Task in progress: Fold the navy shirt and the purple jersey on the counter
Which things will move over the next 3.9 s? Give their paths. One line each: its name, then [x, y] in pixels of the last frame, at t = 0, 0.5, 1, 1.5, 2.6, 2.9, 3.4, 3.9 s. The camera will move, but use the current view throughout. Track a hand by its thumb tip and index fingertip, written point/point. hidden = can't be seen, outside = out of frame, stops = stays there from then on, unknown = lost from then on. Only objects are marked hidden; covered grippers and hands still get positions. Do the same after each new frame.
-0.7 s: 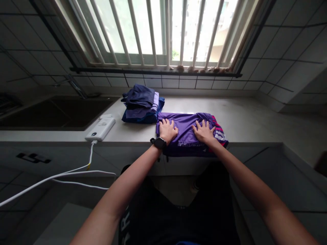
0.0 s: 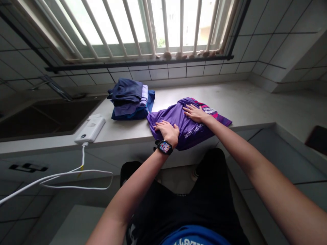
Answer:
left hand: [173, 125]/[161, 121] [174, 126]/[164, 122] [176, 125]/[165, 126] [175, 118]/[174, 113] [171, 114]/[170, 112] [168, 111]/[167, 106] [170, 112]/[170, 107] [169, 113]/[171, 109]
right hand: [185, 113]/[182, 108] [191, 110]/[198, 106] [198, 111]/[202, 107] [194, 109]/[193, 104] [193, 108]/[193, 107] [190, 104]/[190, 102] [191, 102]/[192, 100] [188, 117]/[187, 112]

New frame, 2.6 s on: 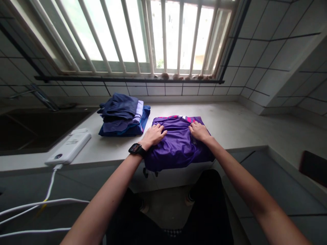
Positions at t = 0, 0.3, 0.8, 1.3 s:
left hand: [166, 132]/[165, 129] [164, 128]/[163, 123] [165, 130]/[166, 124] [165, 130]/[166, 126]
right hand: [189, 127]/[189, 125] [186, 122]/[186, 120] [187, 121]/[188, 118] [184, 136]/[183, 130]

